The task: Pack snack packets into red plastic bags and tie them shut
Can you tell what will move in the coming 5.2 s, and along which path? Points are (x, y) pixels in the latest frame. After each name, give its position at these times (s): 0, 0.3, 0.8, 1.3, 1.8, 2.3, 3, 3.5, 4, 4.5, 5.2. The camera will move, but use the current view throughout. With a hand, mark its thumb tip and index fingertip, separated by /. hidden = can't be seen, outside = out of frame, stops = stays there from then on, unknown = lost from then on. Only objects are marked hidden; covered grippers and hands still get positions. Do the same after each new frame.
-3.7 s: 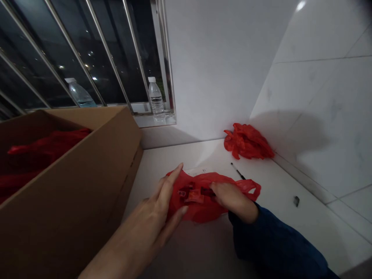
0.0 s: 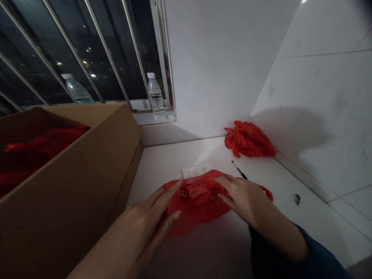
red plastic bag: (198, 201) (202, 203) (199, 202) (199, 224) (206, 203) (202, 207) (205, 203) (201, 203) (198, 200) (193, 190) (201, 197)
left hand: (177, 217)/(185, 183) (177, 221)/(193, 193) (154, 202)/(150, 194) (128, 175)/(124, 166) (179, 174)/(177, 150) (203, 187)/(206, 165) (201, 181)/(200, 164) (203, 180)/(200, 167) (194, 168)/(200, 166) (165, 159)/(171, 153) (198, 200)/(197, 178)

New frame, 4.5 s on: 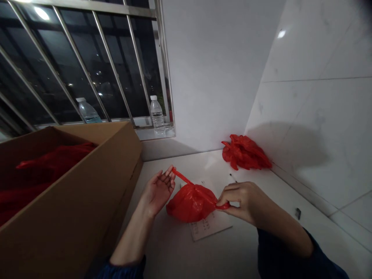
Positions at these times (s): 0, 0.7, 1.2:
red plastic bag: (192, 203) (201, 211) (198, 214)
left hand: (165, 173)/(171, 167) (198, 215)/(197, 192) (196, 213)/(197, 195)
right hand: (220, 209)/(220, 212) (199, 231)/(198, 190) (196, 228)/(195, 194)

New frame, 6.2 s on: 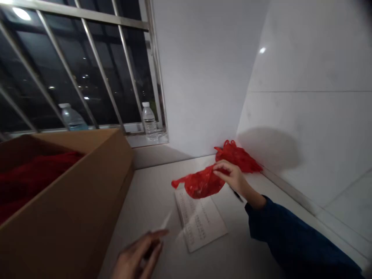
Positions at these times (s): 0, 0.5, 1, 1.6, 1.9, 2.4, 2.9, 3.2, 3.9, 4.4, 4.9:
red plastic bag: (202, 183) (194, 215) (188, 215) (193, 215) (194, 220) (206, 220) (200, 235) (199, 233) (196, 239) stops
green snack packet: hidden hidden hidden hidden hidden hidden (193, 241) (193, 241) (181, 219) (190, 201) (191, 203)
right hand: (214, 172)/(213, 171) (199, 215)/(202, 210) (218, 204)/(217, 206) (219, 196)/(220, 201) (222, 198)/(225, 202) (220, 216)/(221, 218) (222, 242)/(207, 205) (212, 226)/(201, 204) (204, 214)/(200, 209) (195, 194)/(197, 202) (195, 195)/(197, 203)

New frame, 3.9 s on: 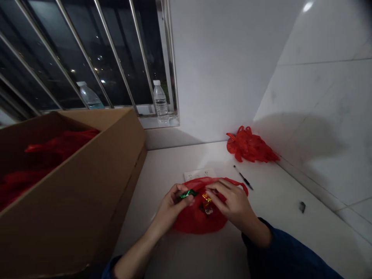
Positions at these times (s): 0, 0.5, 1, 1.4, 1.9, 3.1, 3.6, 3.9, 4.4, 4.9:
green snack packet: (187, 195) (196, 180) (197, 181) (198, 182) (200, 182) (199, 185) (199, 189) (201, 186) (198, 185) (196, 186)
left hand: (192, 198)/(188, 195) (196, 187)/(194, 181) (197, 190)/(192, 184) (197, 190)/(192, 183) (198, 190)/(193, 184) (201, 192)/(199, 189) (201, 194)/(198, 194) (198, 188)/(193, 197) (194, 188)/(193, 197) (190, 184)/(196, 208)
right hand: (210, 193)/(206, 188) (202, 174)/(203, 181) (202, 175)/(204, 183) (202, 175)/(204, 183) (198, 181)/(203, 189) (201, 176)/(207, 184) (199, 179)/(205, 186) (202, 173)/(209, 184) (208, 184)/(194, 173) (204, 182)/(205, 188)

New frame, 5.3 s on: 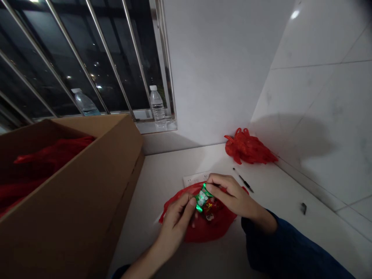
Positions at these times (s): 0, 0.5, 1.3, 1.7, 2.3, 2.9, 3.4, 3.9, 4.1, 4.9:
red plastic bag: (205, 222) (205, 222) (205, 222) (205, 222) (206, 214) (206, 214) (208, 210) (205, 201) (208, 205) (208, 205)
green snack packet: (202, 198) (204, 199) (201, 200) (202, 203) (196, 209) hidden hidden hidden hidden hidden
dark red and black snack packet: hidden hidden hidden hidden hidden hidden (213, 200) (216, 191) (211, 189) (199, 196)
left hand: (197, 199)/(195, 216) (199, 202)/(199, 224) (209, 211)/(210, 217) (210, 214)/(214, 215) (195, 220)/(196, 211) (197, 215)/(200, 193) (201, 222)/(207, 217) (194, 212)/(198, 203) (202, 208)/(200, 198) (195, 198)/(193, 204)
right hand: (206, 186)/(212, 197) (206, 185)/(214, 195) (202, 188)/(212, 202) (202, 187)/(209, 203) (215, 207)/(205, 197) (212, 194)/(205, 196) (219, 191)/(218, 199) (216, 198)/(213, 190) (201, 191)/(208, 193) (203, 190)/(207, 200)

